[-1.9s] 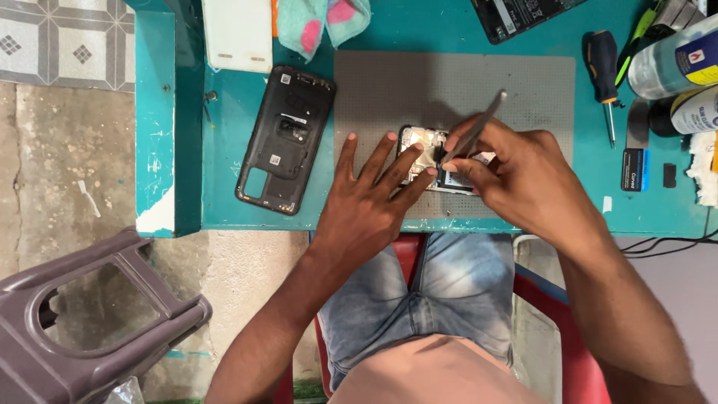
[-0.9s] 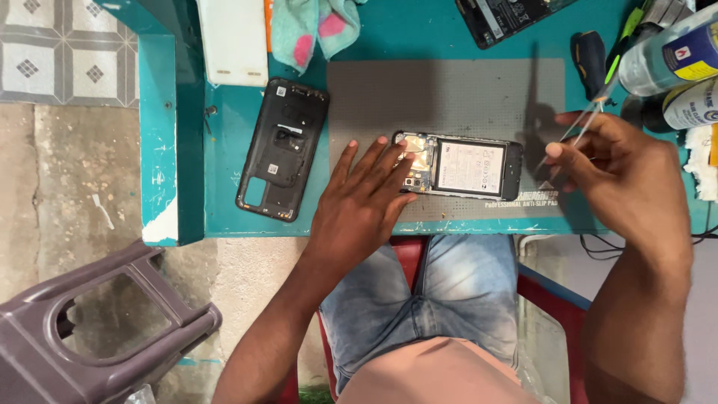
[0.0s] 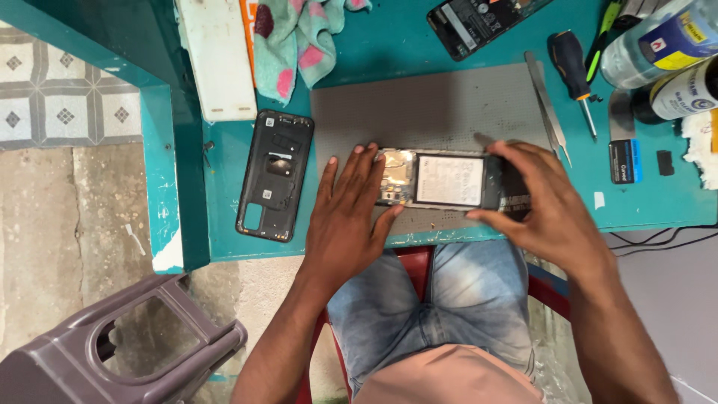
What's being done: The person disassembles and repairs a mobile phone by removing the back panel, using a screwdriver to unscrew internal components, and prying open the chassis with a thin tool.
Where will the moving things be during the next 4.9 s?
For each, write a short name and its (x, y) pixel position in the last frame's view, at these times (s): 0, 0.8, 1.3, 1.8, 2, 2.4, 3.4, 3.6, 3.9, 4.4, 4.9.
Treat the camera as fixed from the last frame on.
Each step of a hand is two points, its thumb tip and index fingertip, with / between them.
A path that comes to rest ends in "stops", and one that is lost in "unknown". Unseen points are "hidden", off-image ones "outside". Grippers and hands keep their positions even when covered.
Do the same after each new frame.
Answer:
opened phone with exposed battery: (439, 180) (439, 179) (437, 178) (435, 179) (435, 182) (431, 183) (398, 175) (398, 175) (407, 175) (427, 177) (437, 178)
right hand: (471, 222)/(495, 143) (473, 219)/(493, 158) (460, 194)/(463, 161) (426, 146)/(414, 147) (416, 142)/(413, 146) (416, 156)/(418, 144) (419, 164)/(426, 163) (414, 161)/(423, 162) (417, 161)/(414, 151) (427, 191)/(426, 177) (513, 163)/(519, 157)

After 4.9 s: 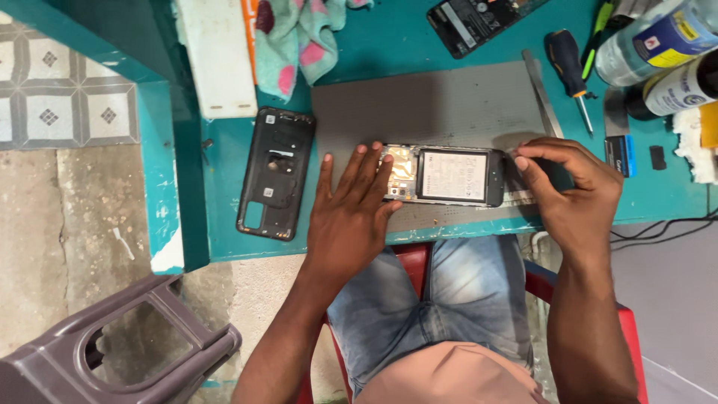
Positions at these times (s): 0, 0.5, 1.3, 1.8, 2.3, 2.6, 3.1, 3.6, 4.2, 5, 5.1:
black and orange screwdriver: (571, 75) (571, 75) (567, 51) (598, 166) (570, 155) (563, 155) (558, 153) (539, 154) (539, 158) (550, 153) (538, 152)
left hand: (399, 203)/(388, 158) (398, 205)/(385, 154) (407, 203)/(385, 147) (399, 221)/(432, 190) (427, 241)/(436, 187) stops
right hand: (517, 158)/(524, 152) (552, 146)/(560, 136) (566, 75)/(584, 41) (580, 171)/(679, 142) (542, 166)/(624, 129) (535, 167)/(610, 128) (528, 168)/(598, 127) (510, 172)/(566, 129) (506, 187)/(558, 144) (515, 170)/(568, 127) (524, 167)/(557, 128)

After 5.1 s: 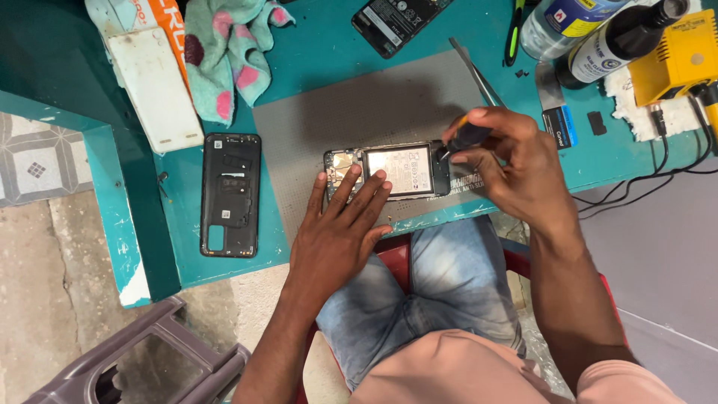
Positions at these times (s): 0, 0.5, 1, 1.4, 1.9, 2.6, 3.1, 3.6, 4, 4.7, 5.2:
black and orange screwdriver: (463, 137) (465, 131) (468, 135) (467, 131) (477, 127) (472, 126) stops
left hand: (391, 234)/(388, 183) (390, 233)/(388, 184) (389, 233)/(388, 184) (389, 232)/(388, 182) (393, 232)/(389, 181) (439, 203)/(432, 148) stops
right hand: (463, 152)/(476, 111) (458, 164)/(475, 107) (445, 169)/(480, 113) (446, 158)/(484, 103) (459, 154)/(496, 94) (452, 153)/(486, 93) (476, 153)/(480, 100) (458, 169)/(487, 108) (458, 163)/(492, 95) (457, 165)/(494, 102) (463, 160)/(488, 101)

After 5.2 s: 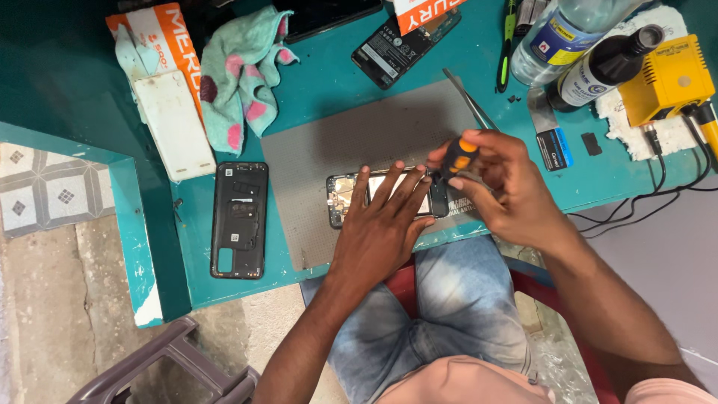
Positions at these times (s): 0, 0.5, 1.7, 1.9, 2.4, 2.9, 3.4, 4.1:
opened phone with exposed battery: (387, 195) (388, 196) (388, 198) (385, 198) (382, 196) (382, 196) (359, 152) (374, 181)
black and orange screwdriver: (455, 160) (467, 151) (528, 123) (531, 122) (541, 117) (548, 117) (543, 118) (515, 128)
left hand: (434, 225)/(427, 179) (435, 227)/(428, 180) (414, 210)/(406, 170) (409, 203)/(406, 169) (403, 206)/(400, 166) (407, 206)/(405, 167) (387, 162)/(390, 122) (400, 180)/(406, 158)
right hand: (452, 187)/(467, 135) (451, 183)/(479, 124) (497, 151)/(566, 87) (498, 149)/(572, 87) (501, 145)/(584, 85) (509, 142)/(595, 82) (504, 147)/(590, 86) (488, 154)/(554, 95)

